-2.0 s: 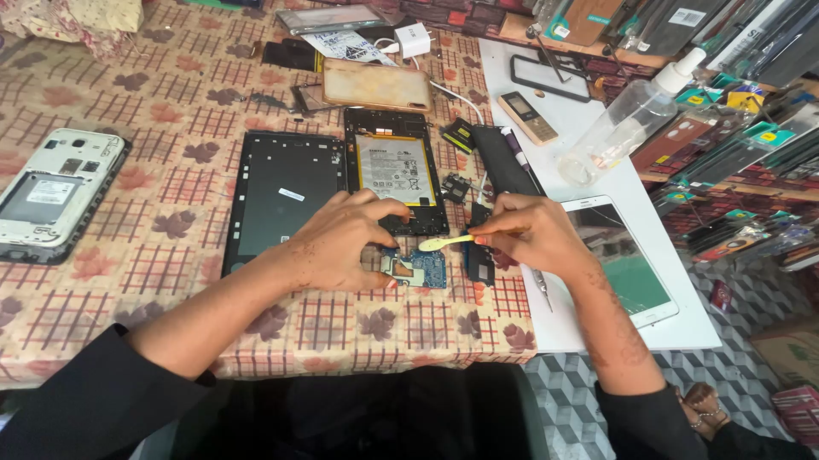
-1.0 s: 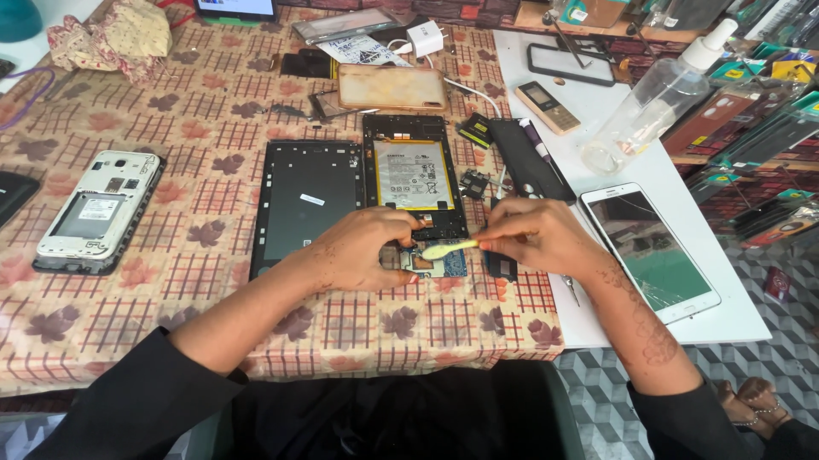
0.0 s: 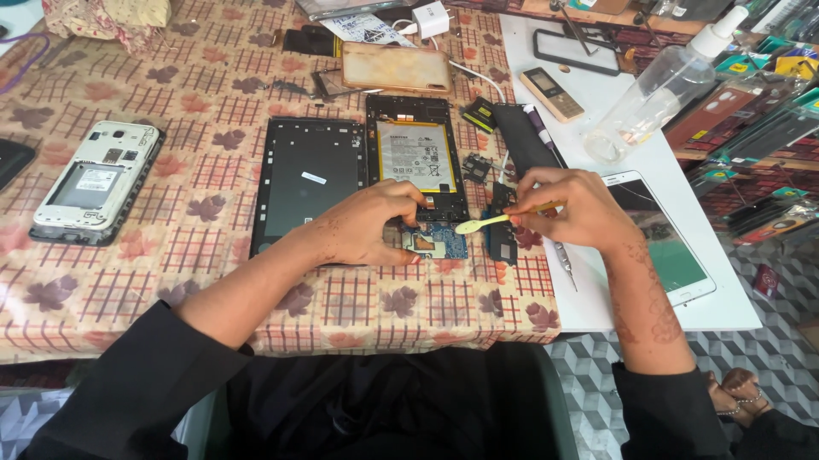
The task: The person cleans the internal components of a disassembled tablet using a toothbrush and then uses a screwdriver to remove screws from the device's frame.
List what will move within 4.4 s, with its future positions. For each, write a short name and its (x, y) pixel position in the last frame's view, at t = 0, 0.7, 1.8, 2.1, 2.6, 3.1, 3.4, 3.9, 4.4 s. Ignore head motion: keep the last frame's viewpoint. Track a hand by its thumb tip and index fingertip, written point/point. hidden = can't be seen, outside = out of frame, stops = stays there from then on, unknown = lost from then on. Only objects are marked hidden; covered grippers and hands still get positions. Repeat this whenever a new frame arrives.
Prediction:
yellow toothbrush: (507, 216) (491, 213) (469, 223) (455, 219) (451, 235) (463, 239) (442, 237) (418, 227) (422, 208)
large blue circuit board: (436, 241) (438, 242) (436, 242) (434, 241) (433, 241) (431, 237) (429, 240) (422, 243) (418, 239)
left hand: (410, 264)/(403, 229) (409, 264)/(403, 231) (393, 267)/(401, 232) (391, 268)/(409, 203) (386, 269)/(410, 228) (381, 265)/(408, 227) (369, 267)/(410, 234) (358, 284)/(401, 235) (370, 272)/(403, 205)
right hand: (523, 223)/(513, 211) (507, 218)/(493, 204) (482, 229)/(474, 214) (465, 227)/(460, 213) (464, 240)/(452, 230) (476, 243)/(465, 231) (455, 245)/(446, 231) (429, 235)/(420, 220) (454, 216)/(433, 202)

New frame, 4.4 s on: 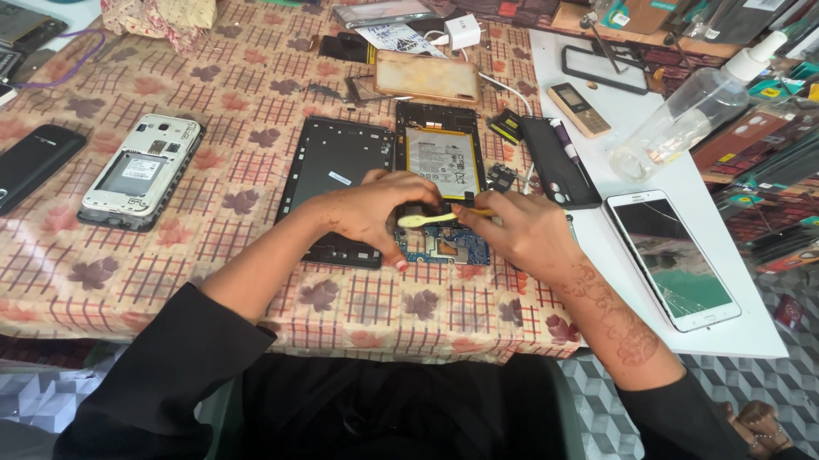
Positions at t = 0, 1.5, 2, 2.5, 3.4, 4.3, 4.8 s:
yellow toothbrush: (453, 216) (474, 233) (451, 239) (456, 247) (459, 227) (482, 243) (487, 249)
left hand: (397, 275)/(433, 212) (404, 255)/(431, 236) (406, 246)/(434, 240) (386, 276)/(425, 220) (395, 283)/(421, 223) (399, 284)/(414, 234) (398, 285)/(413, 236)
right hand: (484, 225)/(464, 211) (485, 238)/(478, 223) (467, 246)/(460, 231) (471, 250)/(463, 236) (471, 235)/(466, 220) (494, 250)/(491, 237) (502, 256)/(497, 243)

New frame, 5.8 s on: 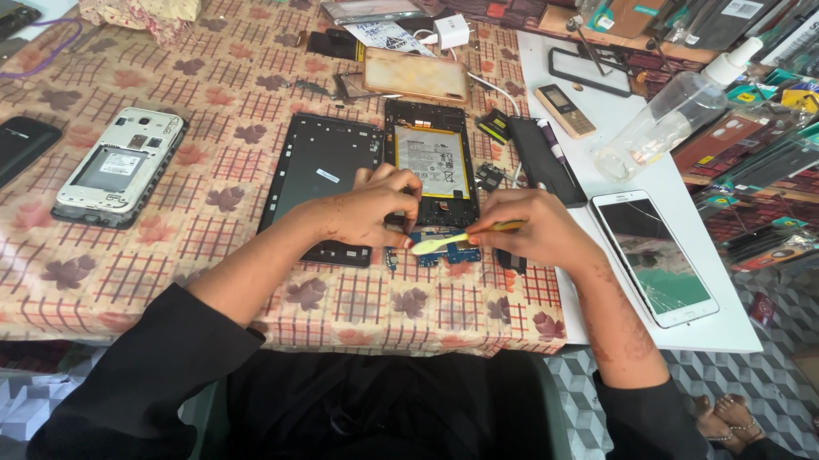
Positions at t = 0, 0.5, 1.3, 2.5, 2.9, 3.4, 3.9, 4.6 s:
yellow toothbrush: (466, 236) (504, 222) (493, 225) (513, 238) (528, 204) (520, 190) (590, 147) (561, 202)
long black plastic cover strip: (511, 258) (511, 258) (511, 258) (511, 258) (511, 258) (533, 243) (543, 220) (486, 222)
left hand: (405, 254)/(401, 233) (405, 251)/(399, 234) (402, 251)/(428, 241) (404, 250)/(421, 248) (403, 250)/(421, 250) (392, 246)/(417, 251) (391, 243)/(411, 247) (421, 270)/(444, 212)
right hand: (478, 246)/(470, 231) (517, 230)/(516, 220) (507, 235)/(504, 222) (524, 247)/(521, 237) (527, 227)/(527, 192) (521, 230)/(522, 170) (569, 183)/(567, 185) (519, 202)/(522, 200)

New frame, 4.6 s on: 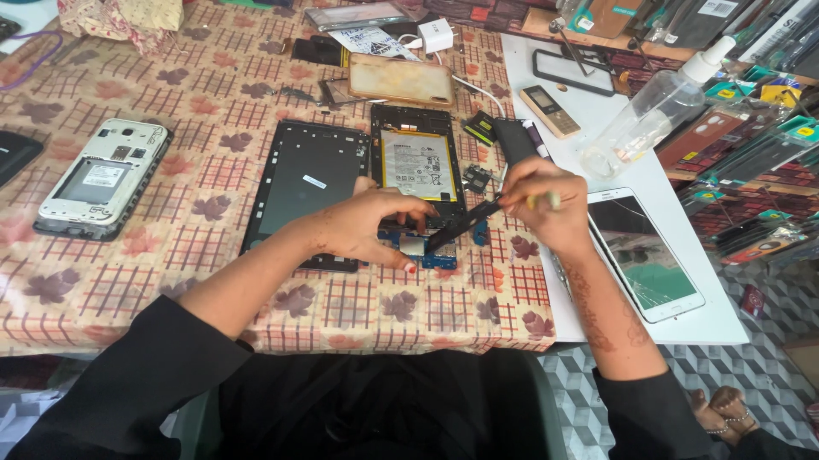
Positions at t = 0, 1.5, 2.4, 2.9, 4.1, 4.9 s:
yellow toothbrush: (543, 201) (449, 254) (459, 202) (453, 221) (449, 210) (467, 204)
long black plastic cover strip: (463, 224) hidden (525, 262) stops
small black speaker module: (476, 179) (436, 224) (419, 239) (420, 243) (411, 229) (408, 226)
left hand: (406, 273)/(428, 215) (412, 236)/(421, 193) (384, 265)/(402, 227) (391, 262)/(414, 213) (388, 245)/(405, 205) (387, 242)/(402, 203)
right hand: (502, 202)/(504, 200) (432, 252)/(443, 202) (464, 207)/(462, 194) (454, 247)/(447, 212) (457, 209)/(453, 203) (473, 200)/(468, 193)

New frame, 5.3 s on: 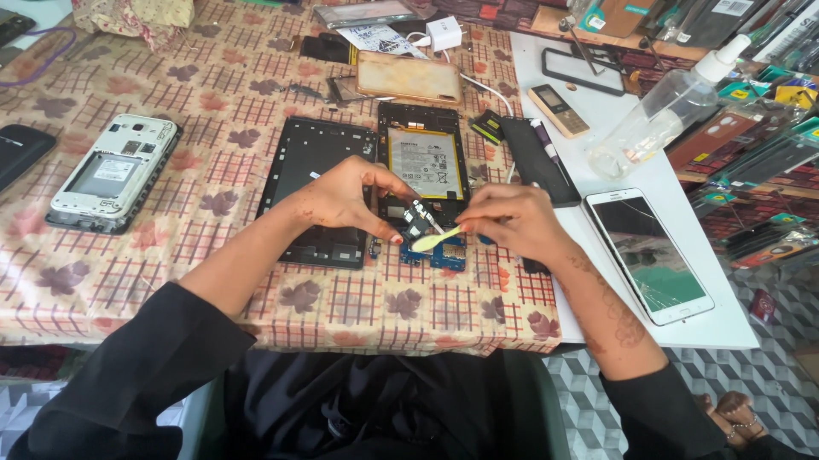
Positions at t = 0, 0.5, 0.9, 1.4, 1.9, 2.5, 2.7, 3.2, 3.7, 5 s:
yellow toothbrush: (457, 230) (494, 182) (462, 224) (469, 207) (495, 187) (552, 139) (546, 140) (504, 192) (464, 209) (455, 229)
large blue circuit board: (433, 254) (433, 254) (433, 254) (436, 243) (446, 222) (510, 166) (503, 169) stops
small black speaker module: (416, 222) (416, 223) (416, 219) (428, 240) (447, 212) (518, 138) (517, 140) hidden hidden hidden
narrow blue circuit board: (485, 238) (485, 238) (485, 238) (485, 238) (485, 238) (485, 238) (485, 238) (486, 244) (427, 239) (431, 243)
left hand: (394, 242)/(410, 201) (394, 241)/(410, 200) (396, 239)/(414, 197) (399, 257)/(428, 215) (406, 248)/(428, 155) (416, 234)/(392, 113) (414, 235)/(393, 116) (413, 242)/(419, 139) (406, 251)/(431, 200) (397, 266)/(403, 236)
right hand: (464, 224)/(459, 215) (479, 200)/(480, 167) (463, 281)/(469, 210) (468, 267)/(467, 209) (473, 211)/(482, 186) (534, 161)/(538, 162) (527, 166)/(537, 163) (496, 229)/(498, 202) (456, 233)/(466, 217) (462, 238)/(464, 222)

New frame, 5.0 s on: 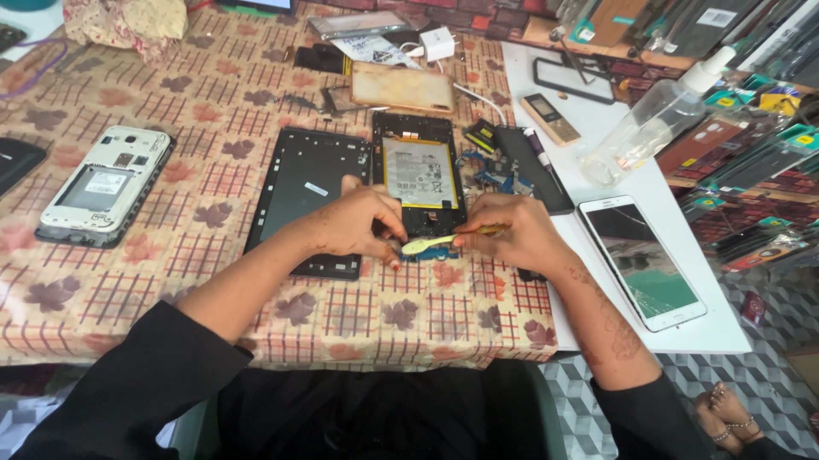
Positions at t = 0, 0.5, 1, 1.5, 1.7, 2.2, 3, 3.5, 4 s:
yellow toothbrush: (453, 238) (452, 242) (460, 234) (457, 238) (459, 241) (459, 240) (463, 236) (471, 239) (487, 220)
left hand: (396, 274)/(401, 244) (395, 276)/(400, 242) (399, 268)/(399, 247) (398, 266)/(403, 247) (398, 265)/(404, 248) (400, 266)/(404, 248) (397, 269)/(404, 244) (397, 267)/(404, 252) (396, 256)/(396, 243)
right hand: (461, 246)/(462, 231) (459, 251)/(459, 236) (466, 243)/(468, 232) (464, 247)/(463, 232) (467, 251)/(468, 237) (463, 251)/(465, 236) (467, 243)/(468, 230) (479, 245)/(480, 237) (490, 223)/(489, 219)

